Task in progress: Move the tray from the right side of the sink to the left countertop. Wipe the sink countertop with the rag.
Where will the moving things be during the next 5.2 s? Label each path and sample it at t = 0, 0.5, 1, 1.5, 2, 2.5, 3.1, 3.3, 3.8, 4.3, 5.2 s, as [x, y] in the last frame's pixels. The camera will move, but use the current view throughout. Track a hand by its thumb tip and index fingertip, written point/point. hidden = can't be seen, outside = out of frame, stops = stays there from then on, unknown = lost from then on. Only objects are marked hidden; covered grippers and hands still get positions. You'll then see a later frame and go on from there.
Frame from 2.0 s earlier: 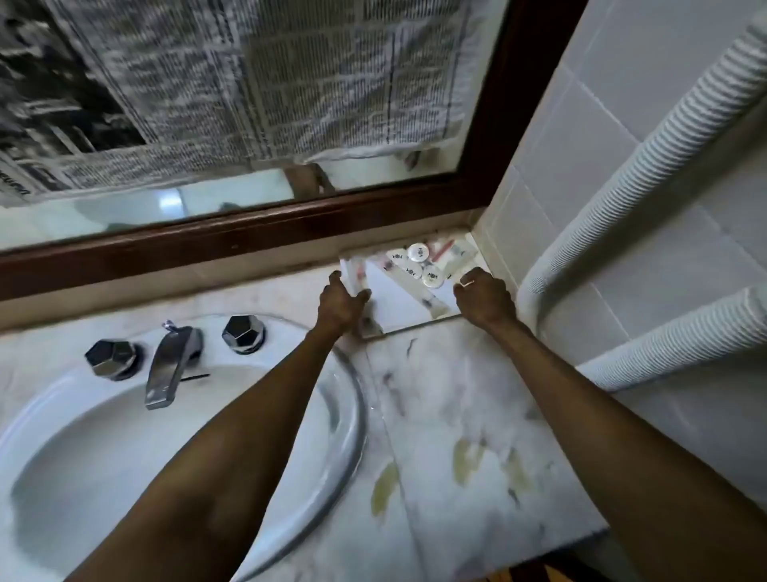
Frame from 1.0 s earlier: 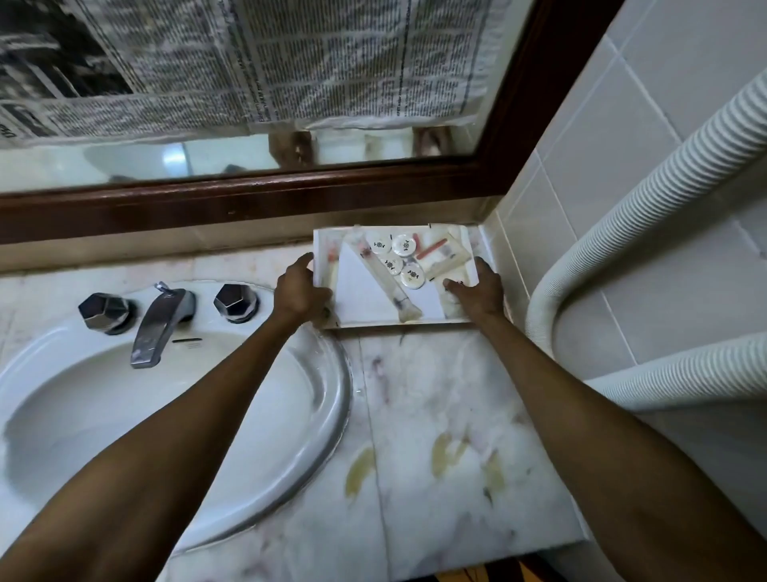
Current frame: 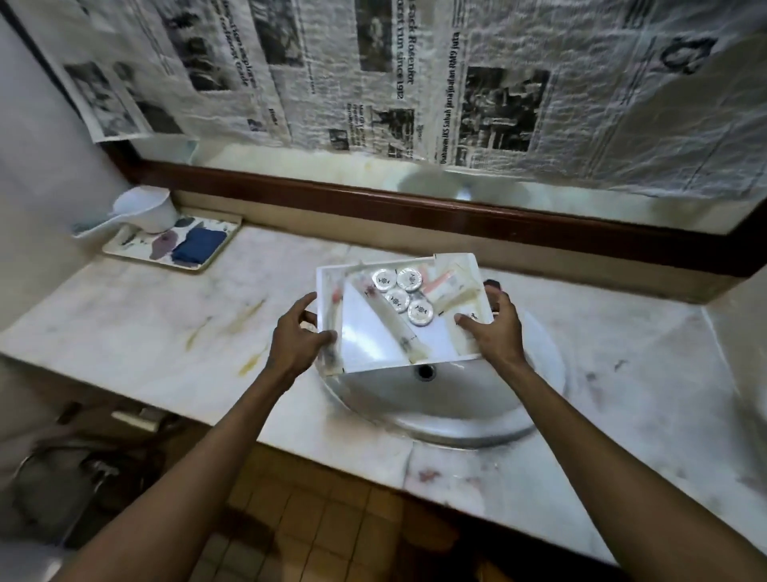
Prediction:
white tray with toiletries: [404, 312] [231, 329] [120, 330] [98, 334] [89, 320] [88, 312] [82, 304] stops
blue rag: [198, 245] [198, 245] [198, 245] [198, 245] [198, 245] [198, 245] [198, 245] [201, 245] [206, 246] [253, 247] [315, 257]
left hand: [331, 335]/[316, 294] [140, 373]/[114, 338] [34, 372]/[1, 347] [21, 368]/outside [13, 349]/outside [8, 340]/[4, 341] [142, 239]/[141, 236] [185, 229]/[176, 224] [196, 227]/[196, 219] [243, 225]/[243, 211] [318, 255]/[326, 240]
right hand: [458, 319]/[483, 292] [268, 311]/[287, 279] [145, 295]/[165, 274] [119, 322]/[128, 289] [116, 303]/[126, 277] [118, 285]/[123, 261] [209, 239]/[214, 232] [234, 245]/[246, 236] [233, 251]/[246, 240] [299, 258]/[312, 253] [339, 269]/[350, 265]

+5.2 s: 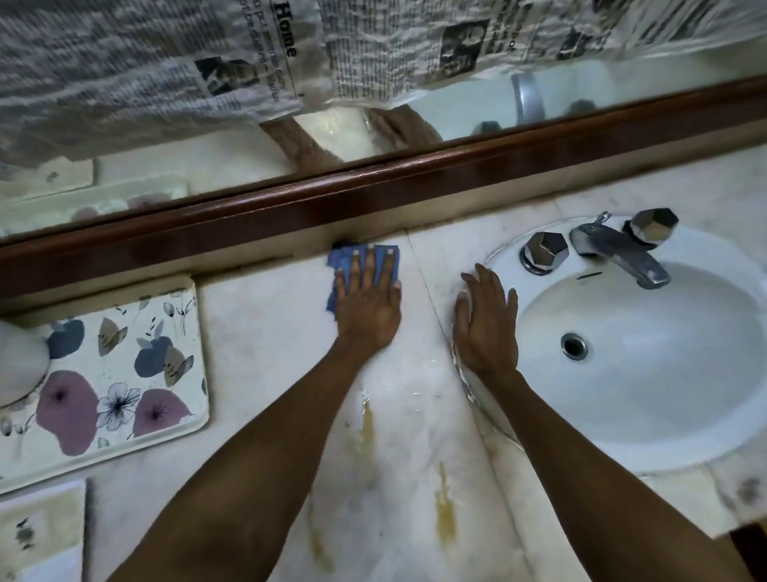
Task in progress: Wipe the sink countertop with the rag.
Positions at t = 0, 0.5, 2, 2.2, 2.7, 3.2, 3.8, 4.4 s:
blue rag: [363, 277] [387, 265] [430, 410] [381, 354] [368, 456] [368, 449] [313, 560] [202, 561]
left hand: [393, 281]/[384, 249] [418, 272]/[412, 242] [462, 448]/[465, 406] [404, 376]/[400, 343] [403, 486]/[392, 438] [404, 478]/[396, 432] outside/[341, 538] [241, 575]/[229, 528]
right hand: [469, 293]/[466, 276] [505, 298]/[511, 274] [504, 350]/[509, 318] [496, 359]/[503, 327] [488, 370]/[503, 337] [487, 369]/[502, 334] [351, 435]/[344, 395] [343, 448]/[337, 407]

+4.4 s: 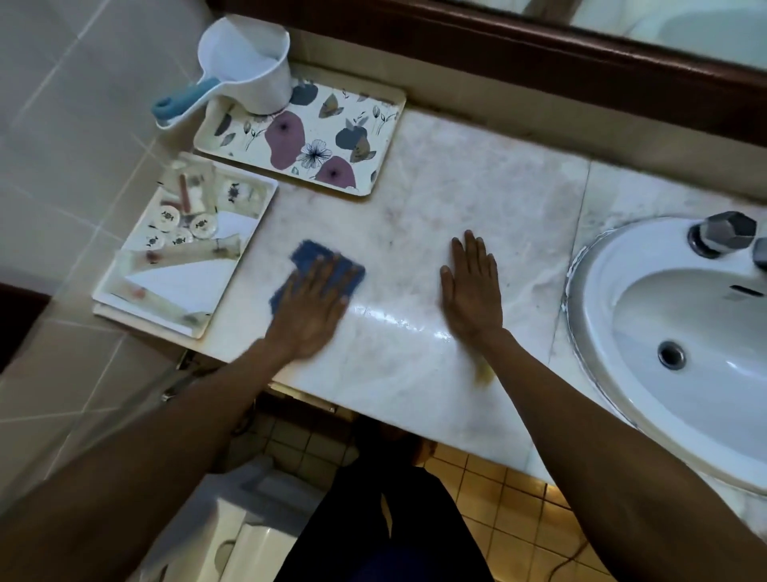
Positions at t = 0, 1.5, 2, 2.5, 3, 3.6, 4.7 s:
blue rag: [319, 276] [374, 284] [431, 296] [425, 339] [524, 415] [547, 429] [657, 491]
left hand: [340, 298]/[348, 265] [404, 302]/[406, 269] [453, 301]/[456, 270] [450, 349]/[443, 311] [542, 450]/[557, 414] [566, 464]/[584, 428] [687, 533]/[696, 485]
right hand: [449, 269]/[459, 242] [445, 269]/[450, 252] [632, 323]/[638, 300] [654, 363]/[637, 354] [654, 362]/[634, 364] [665, 367]/[652, 392] outside

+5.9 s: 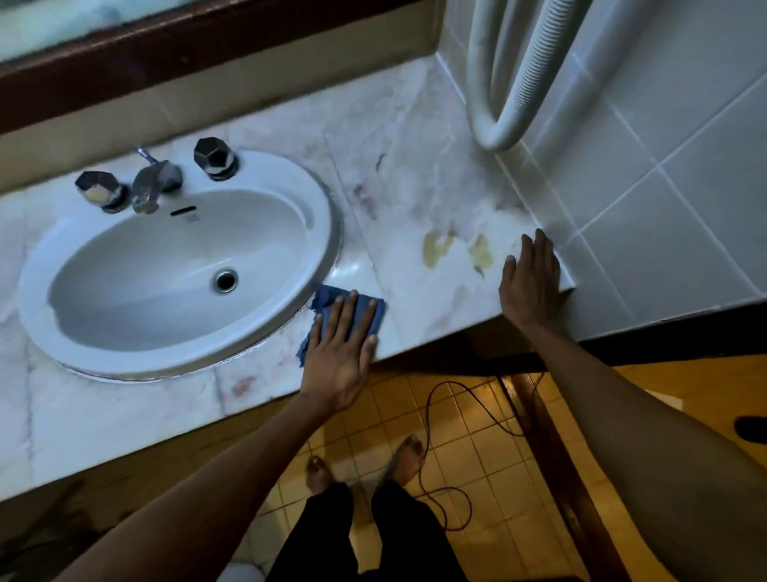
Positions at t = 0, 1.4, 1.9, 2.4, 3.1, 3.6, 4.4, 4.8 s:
blue rag: [343, 322] [390, 224] [392, 257] [470, 269] [442, 258] [450, 244] [331, 131] [349, 133]
left hand: [369, 337]/[366, 302] [416, 231]/[416, 201] [406, 281]/[423, 253] [483, 296]/[503, 269] [453, 283]/[470, 258] [459, 271]/[477, 246] [355, 128]/[342, 108] [380, 135]/[369, 112]
right hand: [514, 258]/[529, 238] [515, 266]/[535, 245] [516, 279]/[540, 260] [540, 312]/[559, 283] [551, 320]/[562, 284] [544, 285]/[548, 260] [442, 177]/[445, 162] [416, 130]/[426, 112]

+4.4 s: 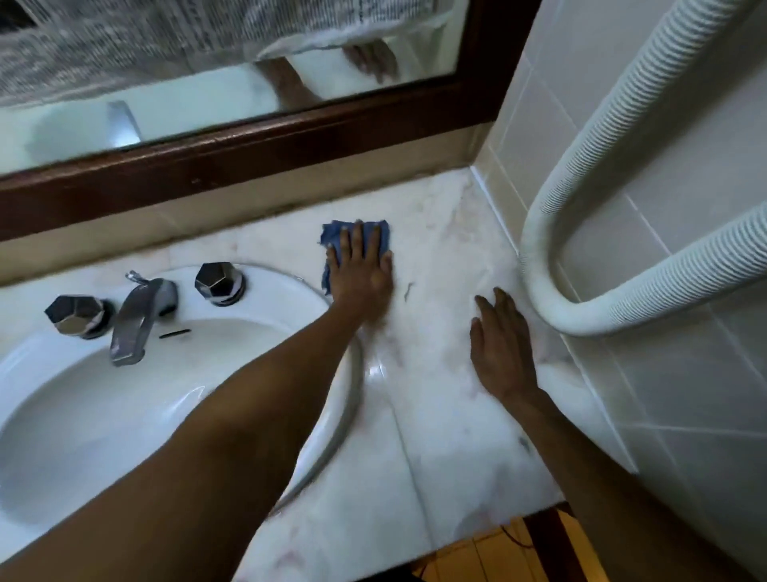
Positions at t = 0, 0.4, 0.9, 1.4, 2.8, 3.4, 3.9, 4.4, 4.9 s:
blue rag: [355, 252] [376, 258] [356, 217] [396, 201] [406, 293] [414, 405] [293, 567] outside outside
left hand: [383, 253]/[368, 226] [411, 266]/[400, 236] [386, 220]/[377, 194] [419, 214]/[425, 190] [425, 318]/[439, 289] [446, 431]/[448, 388] outside/[331, 534] outside outside
right hand: [481, 323]/[484, 301] [451, 262]/[463, 240] [450, 264]/[464, 242] [458, 265]/[475, 244] [487, 315]/[509, 296] [500, 415]/[517, 382] [388, 429]/[393, 392] [162, 523]/[171, 493] [28, 569]/[54, 548]

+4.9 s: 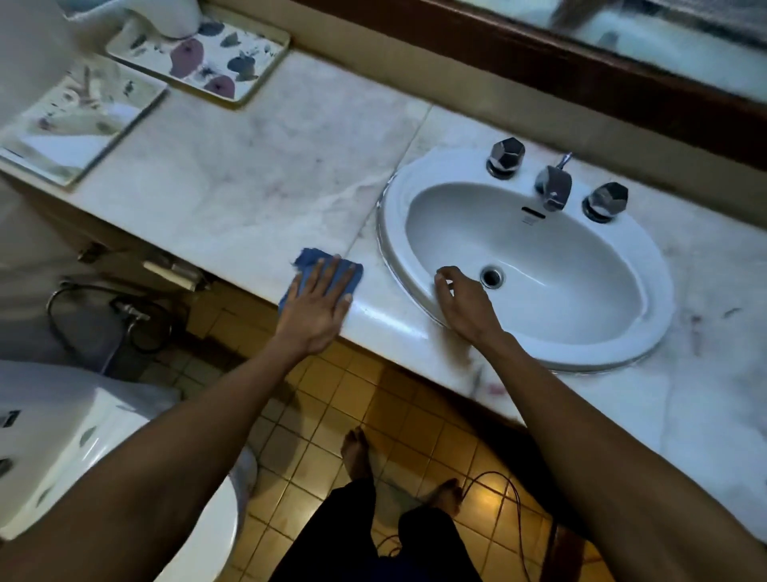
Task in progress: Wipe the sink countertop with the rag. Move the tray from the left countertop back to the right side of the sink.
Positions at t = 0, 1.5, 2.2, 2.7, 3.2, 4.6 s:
blue rag: [322, 280] [217, 216] [252, 171] [215, 136] [287, 124] [279, 108]
left hand: [347, 294]/[347, 262] [240, 213]/[224, 189] [271, 180]/[276, 157] [238, 134]/[227, 109] [302, 135]/[309, 115] [35, 165]/outside
right hand: [440, 277]/[436, 278] [301, 165]/[309, 145] [318, 140]/[317, 134] [344, 134]/[360, 122] [346, 135]/[361, 121] [120, 88]/[135, 78]

